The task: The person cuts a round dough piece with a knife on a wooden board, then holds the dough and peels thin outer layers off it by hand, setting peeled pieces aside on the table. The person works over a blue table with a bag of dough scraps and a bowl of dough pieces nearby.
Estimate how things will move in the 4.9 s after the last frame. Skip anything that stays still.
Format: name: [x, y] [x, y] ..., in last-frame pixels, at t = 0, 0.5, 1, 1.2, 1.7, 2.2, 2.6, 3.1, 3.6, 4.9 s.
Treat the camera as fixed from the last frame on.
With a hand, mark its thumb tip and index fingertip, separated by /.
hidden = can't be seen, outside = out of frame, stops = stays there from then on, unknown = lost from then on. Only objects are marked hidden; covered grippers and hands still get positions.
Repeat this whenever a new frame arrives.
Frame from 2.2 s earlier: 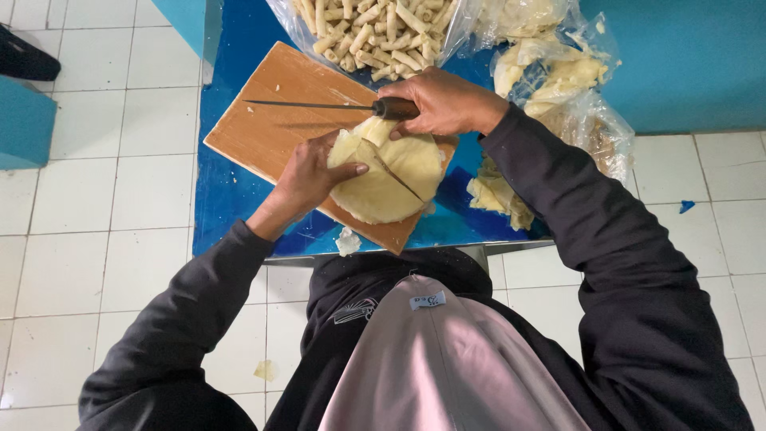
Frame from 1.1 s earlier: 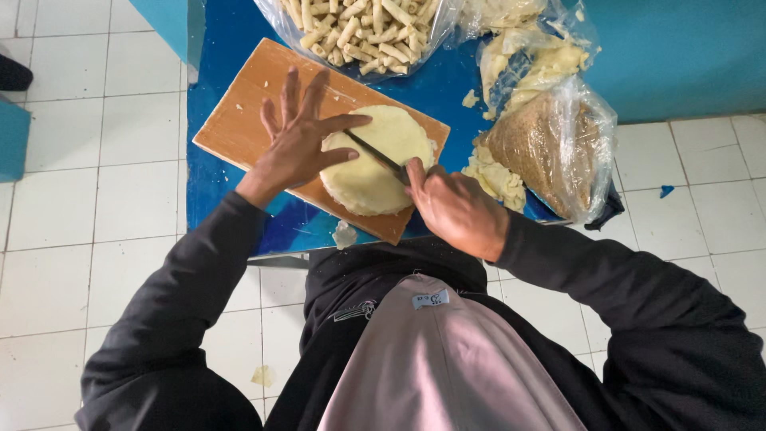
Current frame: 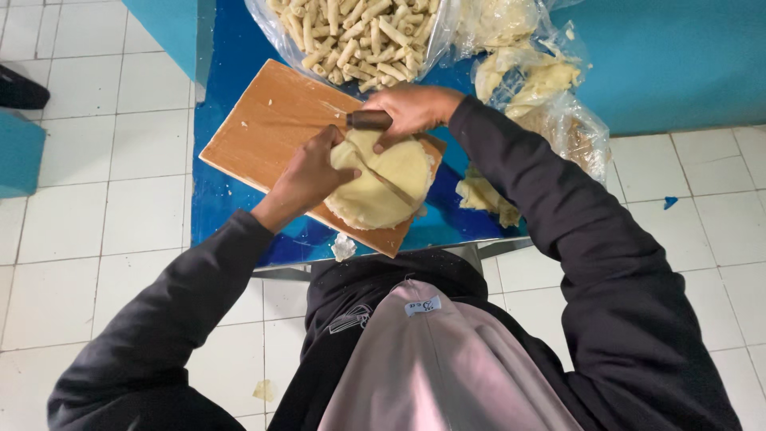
knife with wooden handle: [326, 119] [331, 118] [343, 114] [380, 63] [371, 88] [397, 95] [444, 82] [395, 80] [393, 91] [408, 170]
half-round stack of dough sheets: [361, 193] [359, 195] [342, 218] [295, 208] [57, 252] [116, 219] [382, 139] [380, 173] [377, 177] [367, 185]
half-round stack of dough sheets: [399, 165] [399, 166] [410, 166] [413, 134] [417, 135] [372, 178] [372, 197] [372, 197] [374, 197] [367, 201]
left hand: [356, 175]/[341, 150] [351, 180]/[351, 156] [339, 198]/[334, 179] [289, 208]/[275, 183] [53, 264]/[39, 248] [81, 216]/[52, 191] [353, 125]/[342, 92] [352, 172]/[335, 151] [338, 180]/[329, 175] [327, 196]/[321, 159]
right hand: [381, 155]/[363, 120] [393, 149]/[383, 122] [405, 141]/[408, 114] [427, 122]/[434, 93] [426, 143]/[438, 114] [398, 149]/[414, 150] [481, 89]/[422, 116] [405, 139]/[410, 116] [402, 146]/[413, 120] [431, 217]/[429, 191]

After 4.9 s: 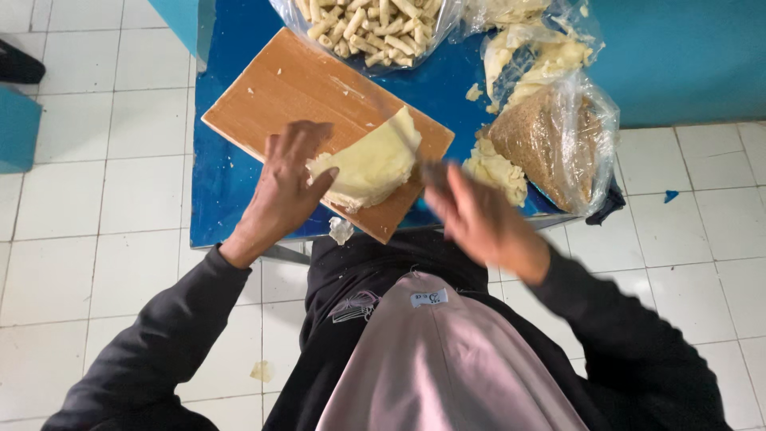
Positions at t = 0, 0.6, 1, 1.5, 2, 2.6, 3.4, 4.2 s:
knife with wooden handle: [413, 150] [396, 193] [392, 192] [392, 184] [381, 168] [374, 159] [382, 171] [387, 233]
wooden cutting board: [327, 134] [327, 134] [327, 134] [327, 134] [315, 120] [304, 111] stops
half-round stack of dough sheets: [371, 162] [371, 162] [371, 162] [371, 162] [361, 146] [351, 135] stops
half-round stack of dough sheets: [371, 177] [370, 175] [370, 175] [370, 175] [359, 160] [350, 149] stops
left hand: [330, 174]/[324, 135] [366, 184]/[399, 133] [363, 190]/[397, 138] [358, 180]/[388, 128] [354, 173]/[386, 120] [345, 162]/[374, 106] [340, 160]/[365, 101] [344, 147]/[355, 83]
right hand: [435, 198]/[433, 171] [416, 248]/[429, 225] [404, 240]/[427, 229] [410, 220]/[427, 196] [386, 196]/[403, 185] [382, 184]/[396, 176] [393, 201]/[413, 191] [429, 277]/[430, 234]

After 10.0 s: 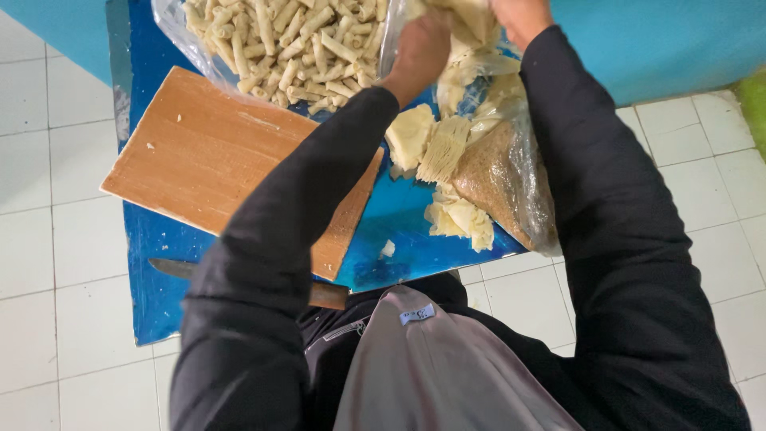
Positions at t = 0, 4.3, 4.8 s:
round stack of dough sheets: [467, 18] [258, 141] [258, 141]
clear plastic bag of dough sheets: [461, 30] [458, 40] [432, 38]
left hand: [453, 28]/[451, 19] [432, 47]/[432, 35] [423, 86]/[428, 53]

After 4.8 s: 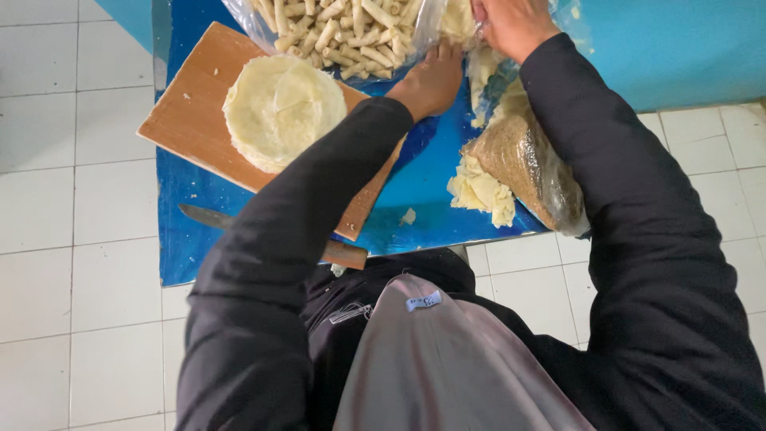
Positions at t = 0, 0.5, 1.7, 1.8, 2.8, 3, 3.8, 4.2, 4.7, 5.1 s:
wooden cutting board: [273, 132] [281, 126] [277, 132] [277, 132] [277, 132] [277, 132] [277, 132] [286, 131] [302, 137] [295, 141]
round stack of dough sheets: [285, 111] [294, 109] [318, 123] [327, 128] [311, 151] [309, 158] [191, 150] [199, 139] [260, 138] [298, 130]
thin round dough sheet: hidden hidden hidden hidden [311, 178] [300, 197] [352, 144] [381, 138] stops
clear plastic bag of dough sheets: [464, 20] [459, 24] [490, 12] stops
left hand: [451, 69]/[459, 35] [266, 111]/[228, 93] [322, 171]/[343, 141] [339, 190]/[350, 155] [248, 161]/[290, 132] [268, 150]/[297, 127] [143, 182]/[157, 137] [137, 180]/[158, 129] [198, 167]/[230, 122] [260, 158]/[304, 122]

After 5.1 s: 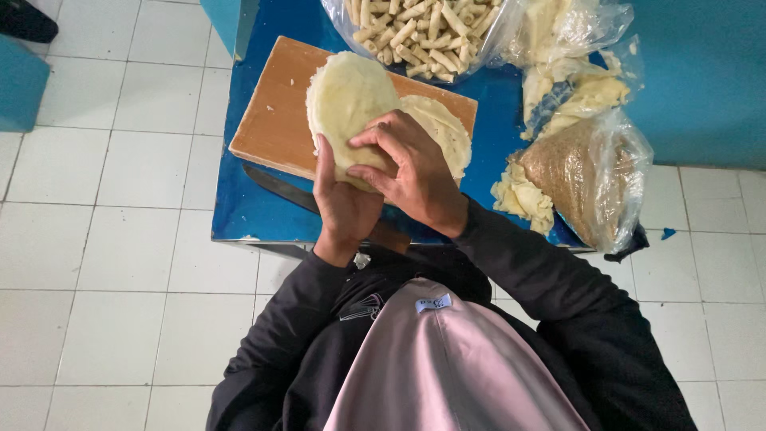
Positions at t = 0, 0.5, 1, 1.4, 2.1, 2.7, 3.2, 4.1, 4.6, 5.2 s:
round stack of dough sheets: [354, 117] [381, 129] [388, 135] [394, 136] [397, 140] [396, 142] [387, 143] [379, 151] [352, 146] [311, 129]
thin pale dough sheet: hidden [378, 160] [379, 166] [385, 165] [394, 168] [403, 127] [420, 143] [416, 158] [420, 160] [499, 162]
left hand: [315, 138]/[360, 111] [359, 147]/[377, 130] [356, 156]/[391, 134] [375, 167]/[386, 132] [378, 169]/[389, 141] [377, 164]/[394, 138] [368, 150]/[380, 125] [370, 118]/[374, 130] [319, 99]/[333, 93] [251, 114]/[277, 89]
right hand: [352, 170]/[357, 142] [380, 140]/[378, 143] [381, 157]/[384, 154] [397, 158]/[398, 159] [410, 161]/[412, 167] [401, 140]/[410, 134] [445, 115]/[441, 128] [432, 138]/[421, 129] [435, 146]/[423, 130] [534, 141]/[515, 127]

